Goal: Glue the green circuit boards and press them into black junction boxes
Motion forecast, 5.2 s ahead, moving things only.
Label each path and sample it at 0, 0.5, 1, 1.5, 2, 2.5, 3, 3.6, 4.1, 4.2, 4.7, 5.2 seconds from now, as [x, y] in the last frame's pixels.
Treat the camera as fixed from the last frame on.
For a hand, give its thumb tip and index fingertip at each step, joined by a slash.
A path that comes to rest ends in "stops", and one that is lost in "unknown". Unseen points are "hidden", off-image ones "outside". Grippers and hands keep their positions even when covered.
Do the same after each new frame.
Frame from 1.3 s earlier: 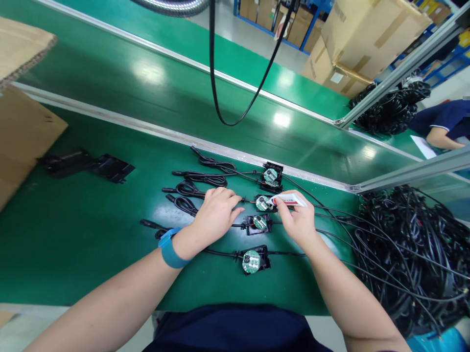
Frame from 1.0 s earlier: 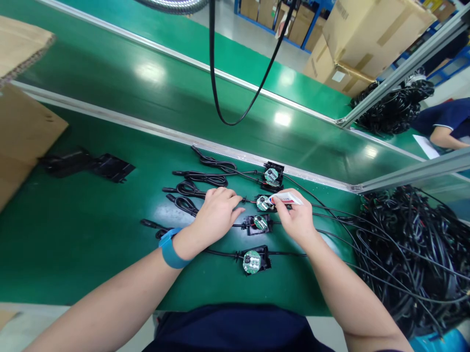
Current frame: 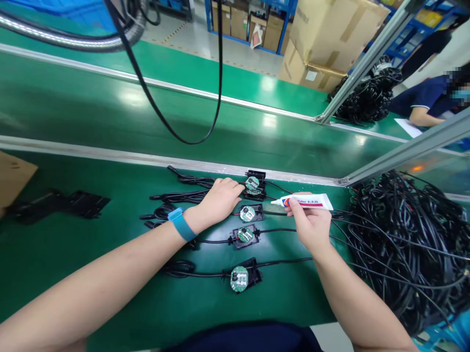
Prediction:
white glue tube: [304, 202] [295, 184] [271, 178] [267, 180] [265, 179] [260, 179] [264, 184] [265, 173] [256, 172] [256, 172] [257, 176] [254, 173]
right hand: [291, 198]/[287, 203] [282, 183]/[279, 190] [261, 182]/[264, 191] [261, 184]/[262, 192] [257, 183]/[261, 193] [253, 183]/[257, 192] [258, 187]/[260, 196] [260, 175]/[259, 181] [253, 174]/[252, 179] stops

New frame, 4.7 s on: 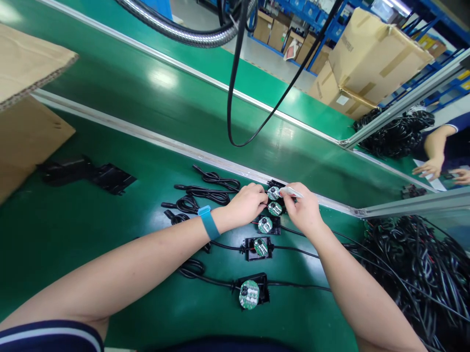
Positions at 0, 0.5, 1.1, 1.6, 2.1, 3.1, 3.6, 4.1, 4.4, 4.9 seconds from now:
white glue tube: [291, 193] [291, 189] [282, 187] [283, 188] [287, 193] [328, 208] [343, 213] stops
wired green circuit board with black junction box: [250, 293] [250, 293] [250, 293] [250, 293] [250, 293] [250, 293] [250, 293] [262, 290] [264, 294] [260, 293]
left hand: [265, 205]/[266, 207] [264, 205]/[265, 207] [264, 205]/[265, 207] [264, 205]/[265, 207] [264, 205]/[265, 207] [265, 207]/[266, 202] [235, 304]/[243, 284] [240, 304]/[242, 299] [253, 301]/[241, 310] [251, 298]/[247, 301]
right hand: [284, 191]/[280, 195] [282, 189]/[279, 192] [275, 188]/[272, 191] [277, 190]/[275, 193] [280, 193]/[277, 196] unknown

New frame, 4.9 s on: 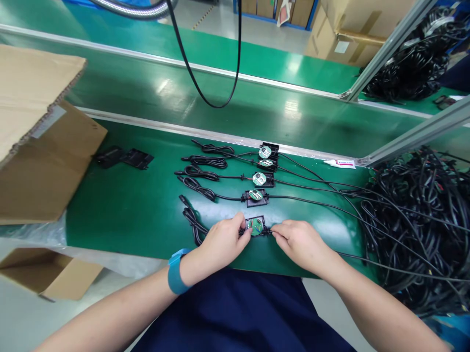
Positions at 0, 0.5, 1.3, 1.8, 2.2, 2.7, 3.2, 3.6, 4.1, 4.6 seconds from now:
left hand: [248, 229]/[244, 231] [251, 225]/[245, 217] [252, 225]/[250, 217] [251, 224]/[250, 215] [252, 224]/[250, 214] [251, 225]/[250, 216] [251, 226]/[250, 217] [249, 228]/[251, 224] [250, 232]/[253, 227] [245, 230]/[244, 237]
right hand: [276, 233]/[274, 239] [274, 231]/[271, 236] [272, 224]/[270, 226] [271, 224]/[271, 229] [273, 227]/[268, 222] [266, 225]/[270, 225] [266, 225]/[270, 224] [256, 228]/[266, 219] [258, 233]/[263, 220] [259, 233]/[264, 223]

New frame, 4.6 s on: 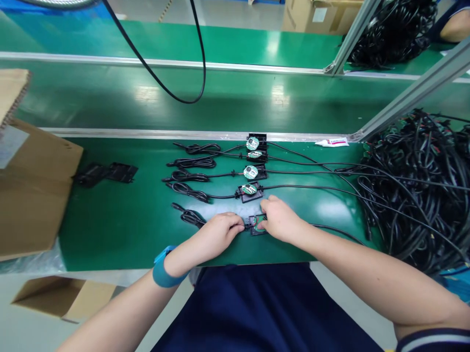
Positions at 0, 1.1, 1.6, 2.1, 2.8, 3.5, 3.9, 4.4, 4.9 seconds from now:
wired green circuit board with black junction box: [254, 225] [257, 225] [257, 226] [262, 222] [262, 229] stops
left hand: [243, 226]/[243, 233] [246, 228]/[243, 238] [245, 229]/[243, 233] [238, 226]/[247, 223] [229, 239]/[253, 224] [236, 233]/[249, 225] [234, 197]/[237, 192] [241, 191]/[239, 190] [245, 193]/[244, 193]
right hand: [259, 227]/[263, 216] [257, 224]/[263, 216] [261, 227]/[261, 215] [269, 239]/[263, 221] [333, 211]/[332, 213] [271, 230]/[267, 219] [267, 190]/[264, 191] [263, 205]/[262, 207] [262, 207]/[262, 209]

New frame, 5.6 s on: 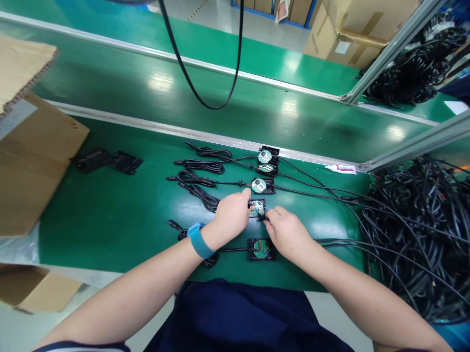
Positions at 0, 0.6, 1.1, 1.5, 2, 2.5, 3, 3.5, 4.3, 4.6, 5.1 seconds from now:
wired green circuit board with black junction box: [256, 208] [256, 208] [257, 208] [258, 208] [256, 209] [255, 211] [253, 212] [253, 213] [251, 225] stops
left hand: [250, 206]/[249, 202] [250, 206]/[250, 202] [249, 205]/[250, 202] [248, 205]/[250, 200] [248, 206]/[250, 199] [250, 207]/[249, 201] [241, 209]/[239, 214] [239, 210]/[237, 220] [244, 192]/[249, 187] [250, 185]/[248, 190] [261, 186]/[257, 188]
right hand: [268, 222]/[267, 222] [268, 211]/[267, 215] [271, 211]/[270, 214] [272, 213]/[269, 214] [264, 220]/[260, 209] [261, 215]/[254, 212] [258, 219]/[256, 218] [260, 221]/[249, 206] [275, 198]/[271, 192] [275, 195]/[272, 194] [277, 202]/[274, 207]

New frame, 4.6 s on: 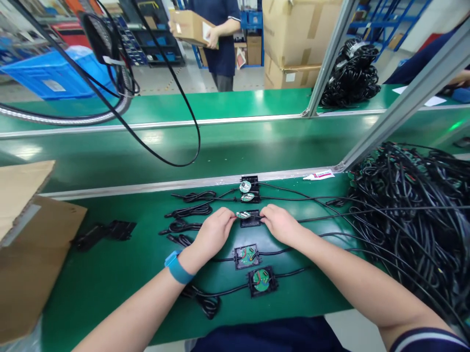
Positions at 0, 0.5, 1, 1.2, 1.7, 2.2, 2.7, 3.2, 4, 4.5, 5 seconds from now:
left hand: [235, 218]/[236, 222] [246, 215]/[242, 219] [249, 215]/[245, 217] [248, 216]/[245, 216] [248, 216]/[242, 214] [248, 220]/[243, 218] [249, 220]/[245, 218] [248, 220]/[245, 218] [248, 220]/[246, 216] [249, 221]/[246, 217] [242, 227]/[237, 224]
right hand: [263, 219]/[261, 219] [265, 226]/[265, 231] [265, 226]/[265, 231] [264, 225]/[263, 230] [264, 227]/[262, 234] [262, 223]/[263, 227] [265, 220]/[266, 224] [265, 222]/[265, 224] [261, 231]/[255, 223] [262, 232]/[256, 222] [258, 230]/[254, 226]

